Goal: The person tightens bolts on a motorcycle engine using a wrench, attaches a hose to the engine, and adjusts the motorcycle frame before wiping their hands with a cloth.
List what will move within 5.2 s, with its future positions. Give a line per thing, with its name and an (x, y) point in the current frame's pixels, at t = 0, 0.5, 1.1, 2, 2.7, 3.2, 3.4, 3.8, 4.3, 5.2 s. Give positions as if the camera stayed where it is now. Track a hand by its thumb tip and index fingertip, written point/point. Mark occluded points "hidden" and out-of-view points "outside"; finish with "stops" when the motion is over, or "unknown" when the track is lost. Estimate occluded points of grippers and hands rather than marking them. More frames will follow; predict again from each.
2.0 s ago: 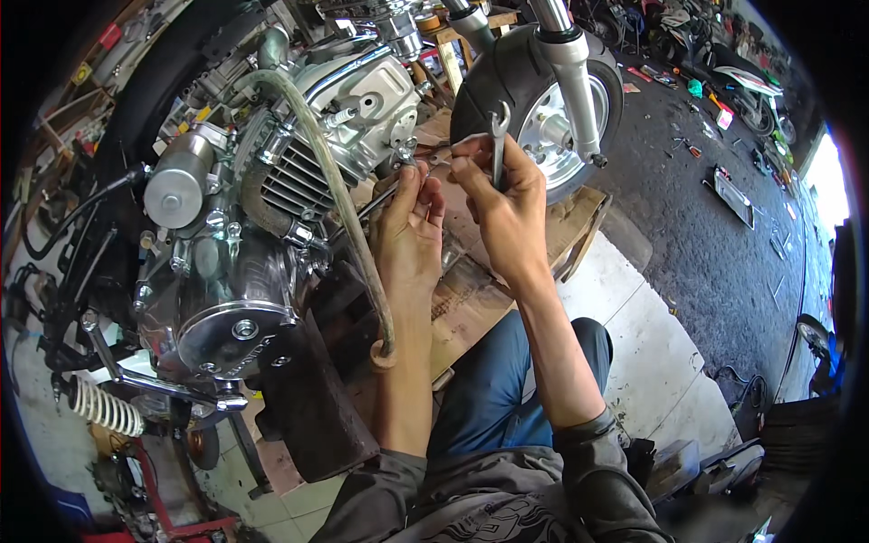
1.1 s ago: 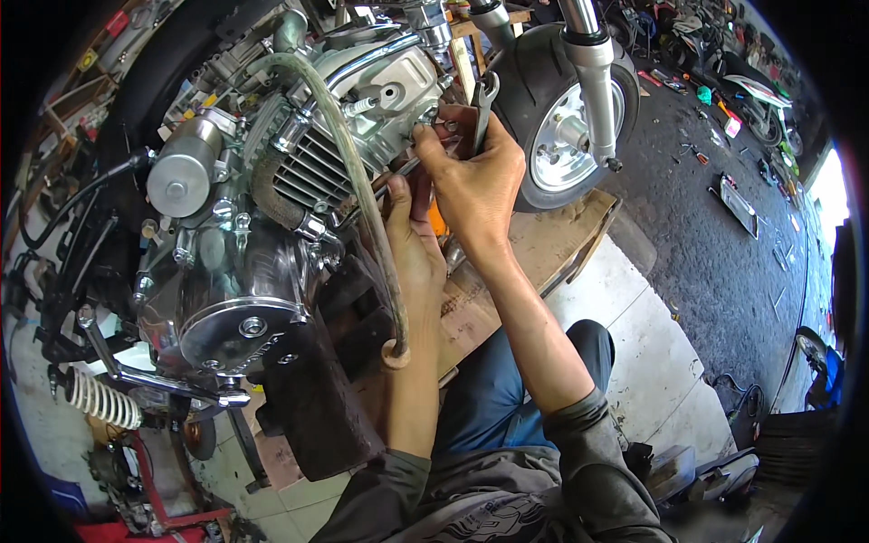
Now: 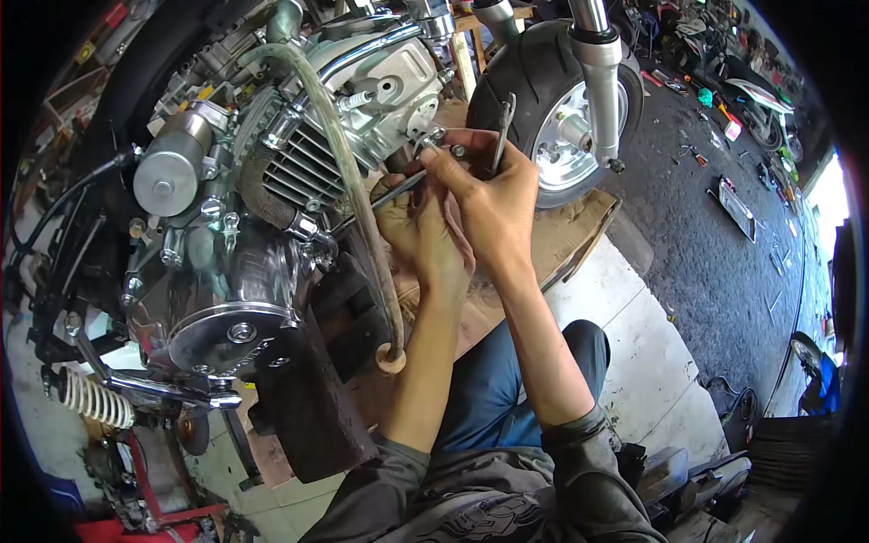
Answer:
steel open-end wrench: (501, 143) (525, 147) (507, 121) (479, 116) (478, 106) (483, 109) (480, 107) (467, 102) (453, 105) (512, 97)
chrome oil pipe: (386, 198) (391, 193) (389, 181) (391, 180) (391, 180) (389, 181) (391, 177) stops
chrome banjo bolt: (432, 138) (431, 143) (437, 116) (430, 122) (427, 121) (427, 120) (426, 119) hidden hidden (431, 120)
left hand: (433, 174)/(413, 169) (437, 169)/(417, 166) (437, 143)/(428, 144) (434, 144)/(421, 145) (438, 141)/(420, 128) (438, 141)/(419, 129) (437, 140)/(424, 130) (434, 138)/(427, 129) (435, 137)/(422, 127) (429, 138)/(427, 140)
right hand: (432, 155)/(449, 145) (476, 147)/(479, 137) (459, 126)/(466, 116) (448, 124)/(459, 117) (447, 113)/(465, 125) (447, 117)/(463, 112) (449, 119)/(467, 119) (443, 111)/(465, 123) (443, 106)/(463, 115) (484, 109)/(480, 104)

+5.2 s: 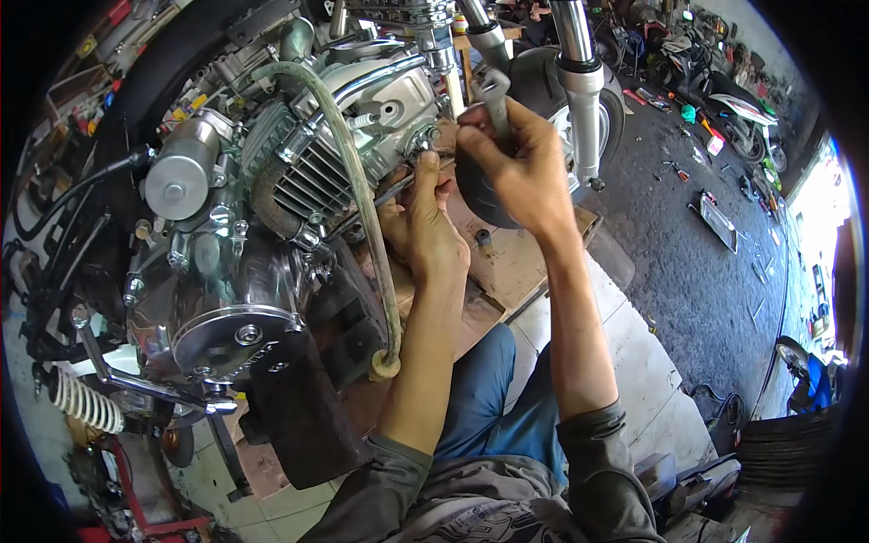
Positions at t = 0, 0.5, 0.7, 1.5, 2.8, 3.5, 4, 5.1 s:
steel open-end wrench: (501, 122) (464, 156) (462, 154) (452, 148) (447, 144) (443, 139) (445, 141) (530, 106)
left hand: (423, 158)/(421, 160) (430, 161)/(414, 159) (431, 164)/(412, 159) (425, 181)/(402, 169) (439, 158)/(422, 157) (441, 160)/(423, 156) (443, 157)/(426, 148) (431, 155)/(415, 155)
right hand: (475, 133)/(471, 128) (442, 160)/(444, 130) (449, 149)/(446, 131) (439, 151)/(451, 137) (440, 148)/(455, 139) (437, 149)/(452, 139) (436, 147)/(451, 138) (510, 104)/(511, 109)

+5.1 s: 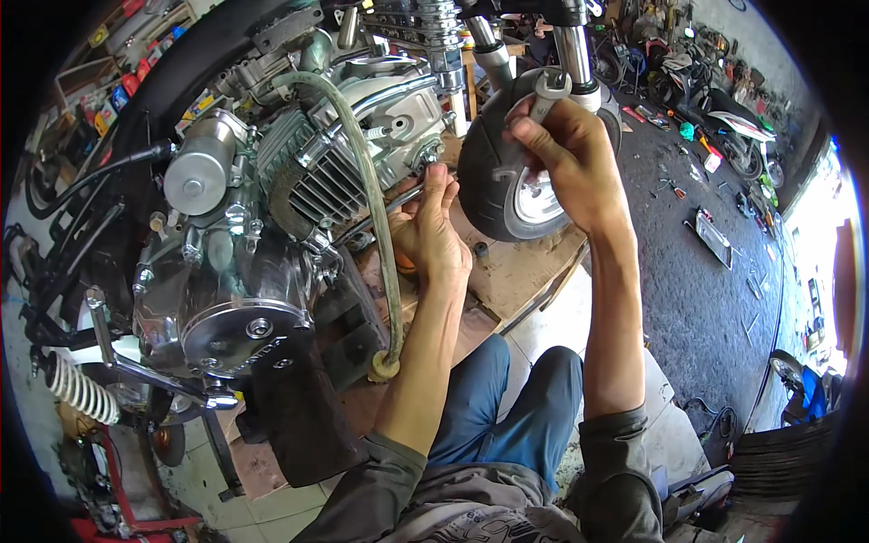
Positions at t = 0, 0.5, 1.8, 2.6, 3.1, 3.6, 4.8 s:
steel open-end wrench: (531, 125) (472, 106) (482, 112) (481, 110) (492, 136) (491, 112) (507, 134)
right hand: (512, 123)/(513, 127) (469, 86)/(479, 98) (484, 91)/(491, 105) (488, 83)/(494, 106) (506, 121)/(489, 133) (507, 91)/(498, 104) (532, 125)/(517, 135)

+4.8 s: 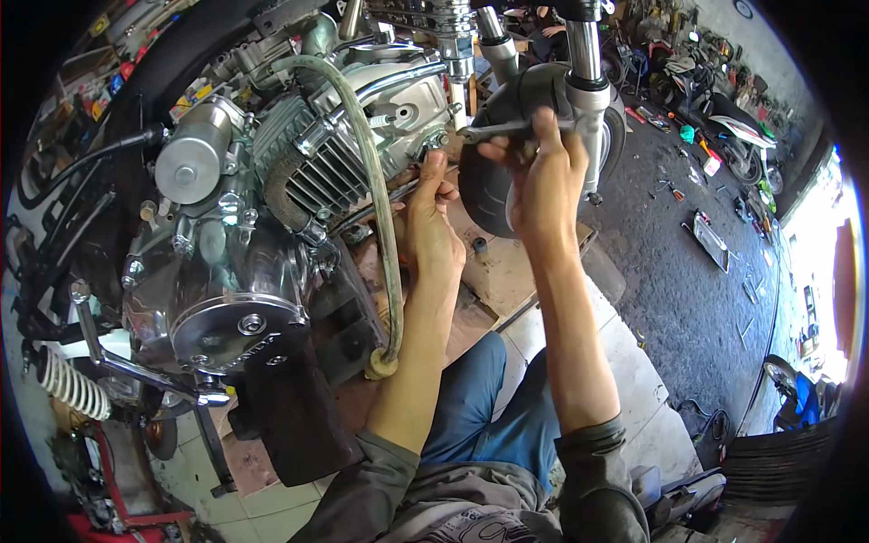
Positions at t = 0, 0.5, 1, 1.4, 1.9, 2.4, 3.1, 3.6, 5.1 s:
steel open-end wrench: (513, 128) (496, 101) (503, 150) (495, 104) (478, 165) (501, 103) (503, 145) (493, 138) (516, 131)
right hand: (539, 119)/(523, 129) (500, 83)/(500, 102) (529, 146)/(507, 148) (508, 76)/(500, 104) (491, 154)/(474, 154) (512, 77)/(504, 97) (528, 136)/(507, 144) (506, 122)/(488, 128) (535, 121)/(517, 129)

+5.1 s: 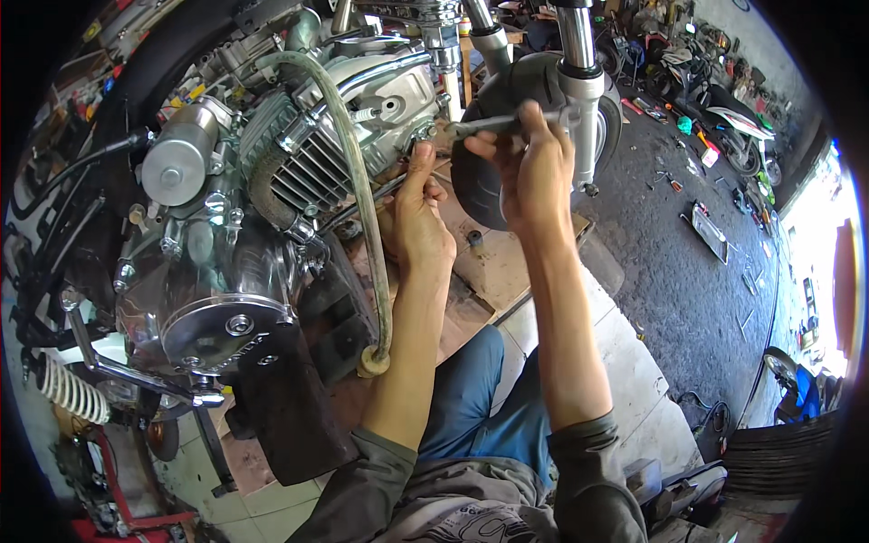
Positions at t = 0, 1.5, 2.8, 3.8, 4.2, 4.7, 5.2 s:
steel open-end wrench: (508, 121) (482, 143) (483, 133) (484, 103) (491, 123) (490, 127) (481, 84)
left hand: (424, 148)/(412, 151) (416, 145)/(416, 145) (420, 150)/(432, 149) (420, 160)/(429, 153) (421, 161)/(426, 152) (422, 163)/(427, 156) (422, 161)/(432, 159)
right hand: (527, 110)/(509, 119) (500, 134)/(480, 137) (505, 125)/(478, 135) (495, 73)/(478, 93) (509, 107)/(484, 117) (505, 115)/(480, 125) (485, 59)/(480, 82)

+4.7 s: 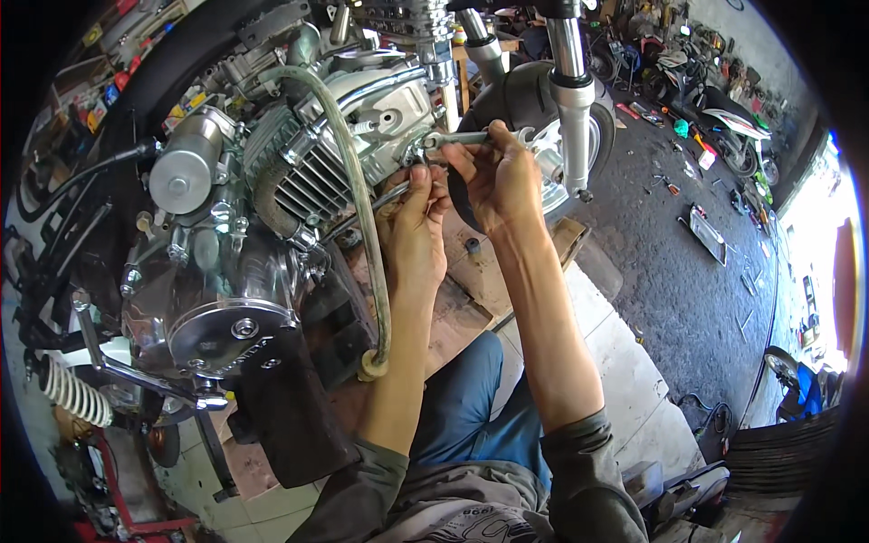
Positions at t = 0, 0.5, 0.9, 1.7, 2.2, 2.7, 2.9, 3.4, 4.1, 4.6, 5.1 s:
steel open-end wrench: (483, 137) (474, 96) (462, 103) (477, 108) (481, 256) (511, 262) (509, 261) (507, 268) (507, 268) (507, 268) hidden
left hand: (418, 173)/(424, 166) (419, 171)/(428, 169) (419, 171)/(425, 166) (410, 185)/(417, 176) (344, 236)/(351, 223) (320, 249)/(330, 230) (319, 250)/(327, 230) (320, 259)/(318, 234) (435, 455)/(444, 441) (456, 488)/(466, 476) (429, 490)/(438, 477)
right hand: (499, 124)/(475, 135) (478, 71)/(473, 93) (464, 72)/(464, 95) (487, 82)/(473, 97) (482, 264)/(487, 257) (511, 266)/(511, 257) (513, 271)/(510, 260) (519, 318)/(518, 311) (393, 185)/(393, 194) (389, 222)/(383, 227) (333, 291)/(314, 266)

